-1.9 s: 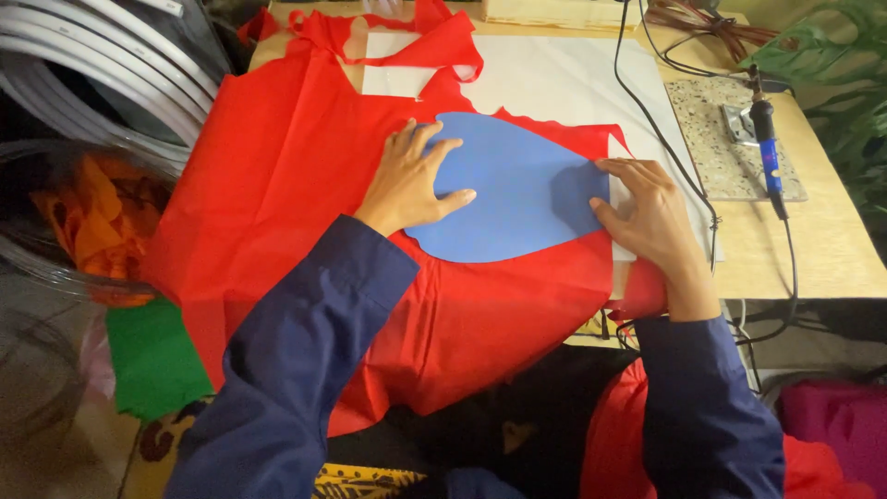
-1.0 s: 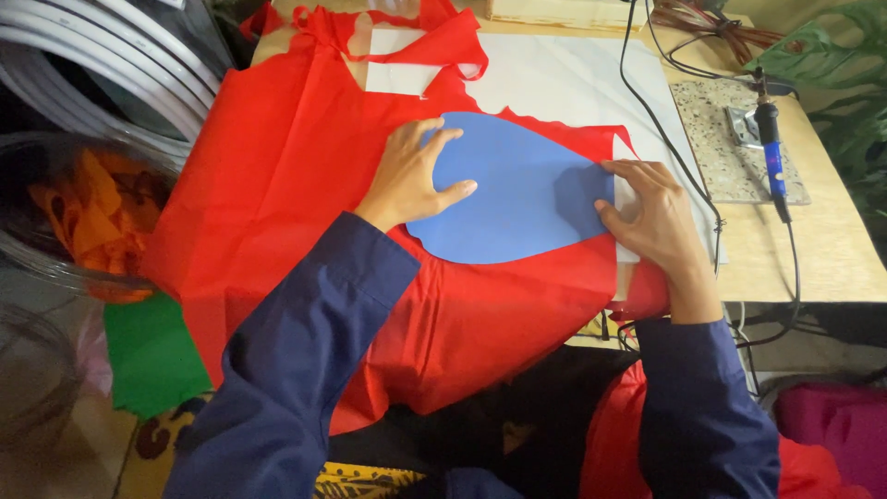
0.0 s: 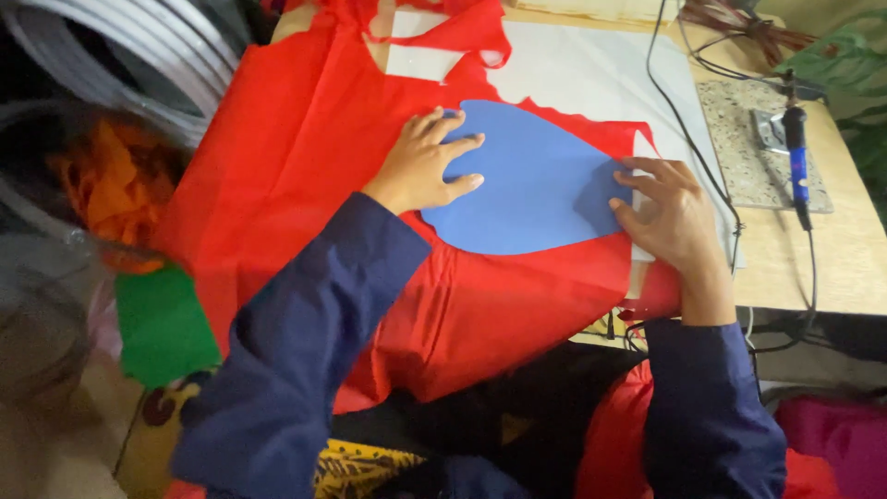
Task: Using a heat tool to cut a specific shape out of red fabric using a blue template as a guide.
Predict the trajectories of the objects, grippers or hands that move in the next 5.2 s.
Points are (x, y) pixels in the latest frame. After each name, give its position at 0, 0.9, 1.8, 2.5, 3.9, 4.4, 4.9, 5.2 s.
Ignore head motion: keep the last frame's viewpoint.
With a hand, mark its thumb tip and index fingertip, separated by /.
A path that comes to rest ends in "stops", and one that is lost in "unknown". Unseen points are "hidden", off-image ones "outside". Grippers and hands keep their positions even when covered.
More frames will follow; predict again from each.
blue petal-shaped template: (527, 177) (532, 181) (542, 182) (544, 186) (541, 182) (535, 178) (529, 179) (527, 181)
blue and black soldering iron: (797, 152) (797, 152) (797, 152) (797, 152) (823, 144) (787, 133) (744, 119) (714, 109)
red fabric sheet: (341, 189) (341, 189) (341, 189) (358, 201) (350, 200) stops
left hand: (478, 182)/(480, 143) (494, 199)/(472, 175) (567, 230)/(550, 164) (571, 228)/(551, 162) (570, 222)/(552, 161) (564, 222)/(549, 164) (565, 220)/(546, 171) (571, 218)/(552, 167)
right hand: (615, 204)/(616, 180) (618, 201)/(619, 181) (664, 182)/(664, 160) (670, 215)/(653, 202) (841, 162)/(812, 139) unknown

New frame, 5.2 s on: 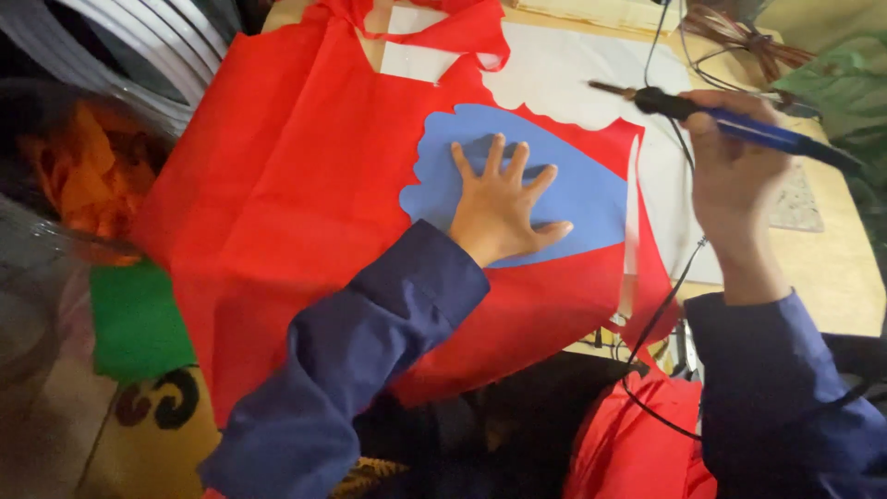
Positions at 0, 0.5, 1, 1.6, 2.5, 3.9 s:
blue and black soldering iron: (721, 121) (642, 110) (628, 104) (628, 102) (624, 104) (659, 128)
right hand: (696, 108)/(701, 98) (625, 103)/(617, 102) (619, 97)/(613, 99) (619, 91)/(615, 100) (613, 93)/(614, 103) (642, 119)/(638, 125)

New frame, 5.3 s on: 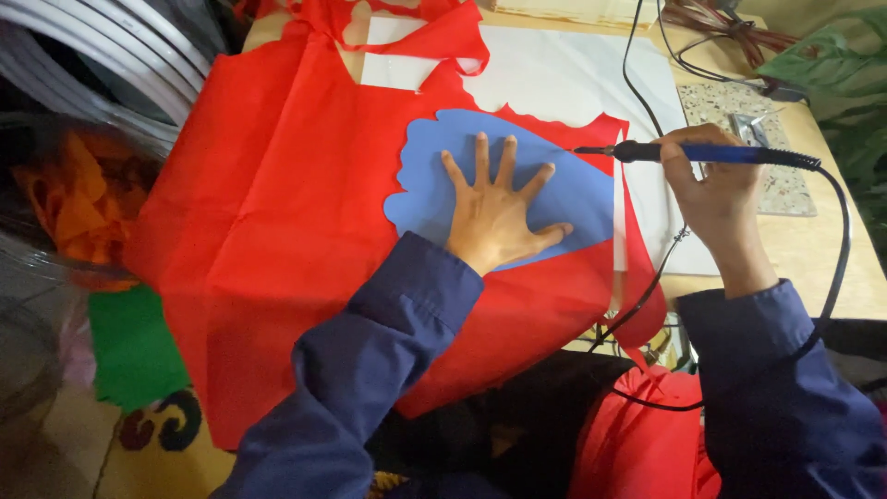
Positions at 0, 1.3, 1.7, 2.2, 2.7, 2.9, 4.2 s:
blue and black soldering iron: (693, 152) (736, 180) (749, 183) (740, 179) (698, 167) (696, 166) (734, 183)
right hand: (672, 145)/(664, 145) (707, 167)/(703, 166) (716, 170)/(713, 169) (707, 166)/(705, 160) (671, 156)/(668, 151) (666, 154)/(664, 149) (702, 171)/(702, 169)

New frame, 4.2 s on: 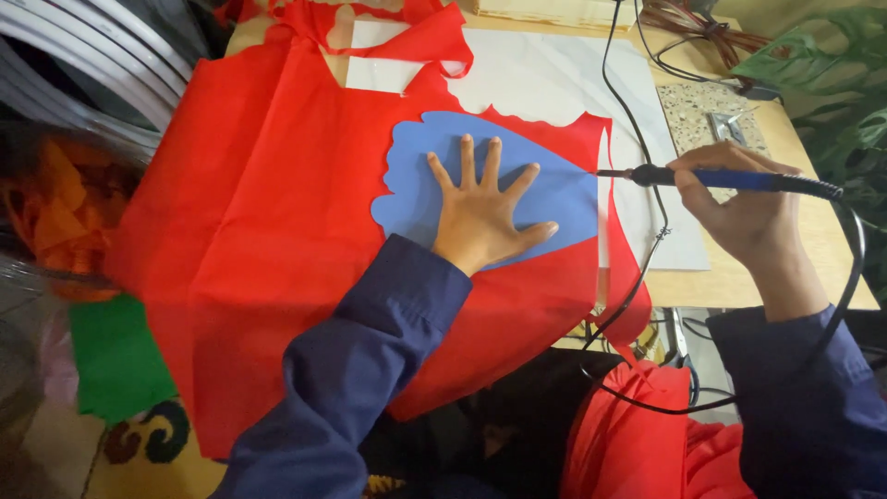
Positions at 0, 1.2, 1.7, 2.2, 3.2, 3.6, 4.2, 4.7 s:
blue and black soldering iron: (712, 179) (632, 102) (584, 111) (575, 112) (626, 134) (648, 141) (677, 152) (693, 153)
right hand: (682, 168)/(682, 166) (617, 98)/(614, 97) (562, 112)/(562, 105) (556, 115)/(556, 108) (600, 133)/(602, 128) (620, 142)/(621, 135) (644, 152)/(644, 144) (658, 160)/(659, 152)

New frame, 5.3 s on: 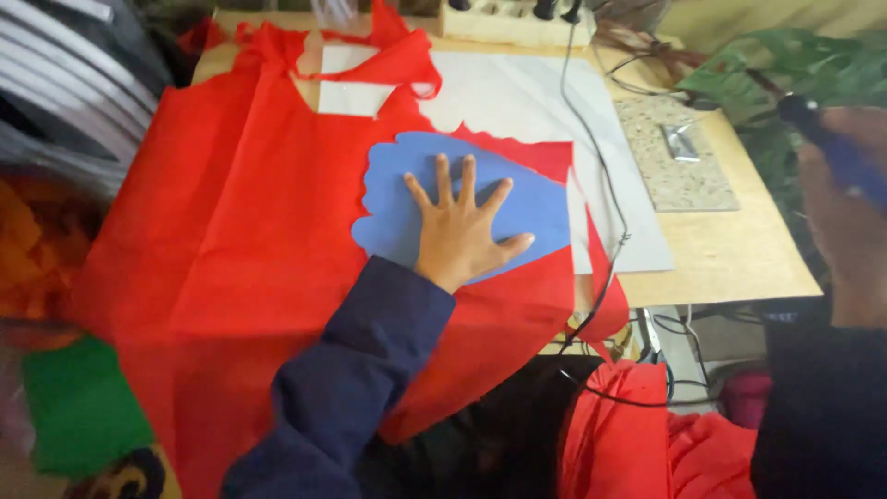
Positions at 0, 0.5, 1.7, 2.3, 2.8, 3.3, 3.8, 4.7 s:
blue and black soldering iron: (834, 146) (725, 156) (694, 165) (694, 165) (694, 165) (694, 165) (695, 164) (702, 159)
left hand: (528, 239)/(506, 180) (531, 237)/(511, 178) (525, 243)/(504, 187) (518, 243)/(500, 186) (519, 244)/(500, 186) (519, 241)/(499, 184) (524, 238)/(500, 180) (508, 222)/(503, 179)
right hand: (804, 148)/(815, 125) (731, 158)/(707, 149) (551, 211)/(529, 190) (520, 142)/(513, 124) (455, 137)/(456, 128) (466, 127)/(469, 105) (682, 136)/(668, 132) (729, 184)/(694, 171)

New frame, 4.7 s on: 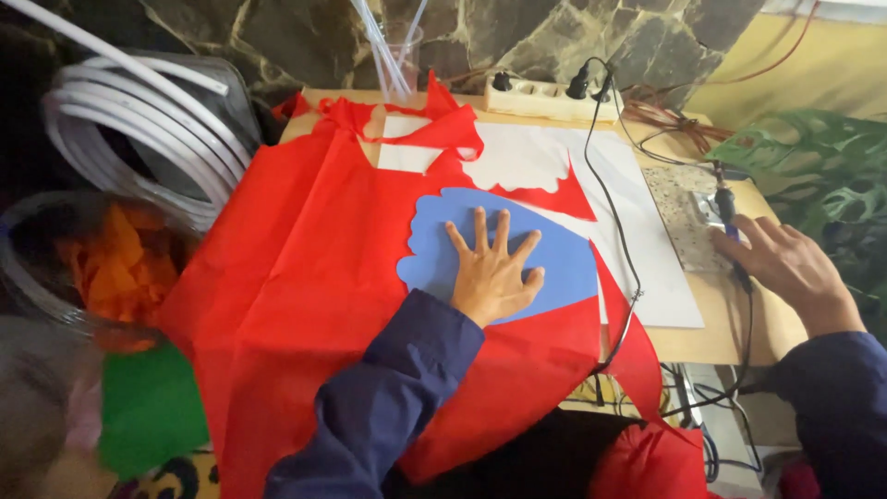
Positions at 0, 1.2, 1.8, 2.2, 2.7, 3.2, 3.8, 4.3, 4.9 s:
blue and black soldering iron: (729, 225) (697, 92) (558, 147) (541, 160) (532, 160) (535, 161) (539, 163) stops
left hand: (536, 270)/(534, 232) (528, 264)/(511, 228) (526, 263)/(488, 218) stops
right hand: (758, 249)/(720, 234) (721, 120)/(707, 107) (544, 139)/(542, 139) (524, 154)/(525, 159) (517, 154)/(517, 159) (521, 154)/(522, 161) (528, 154)/(528, 161) stops

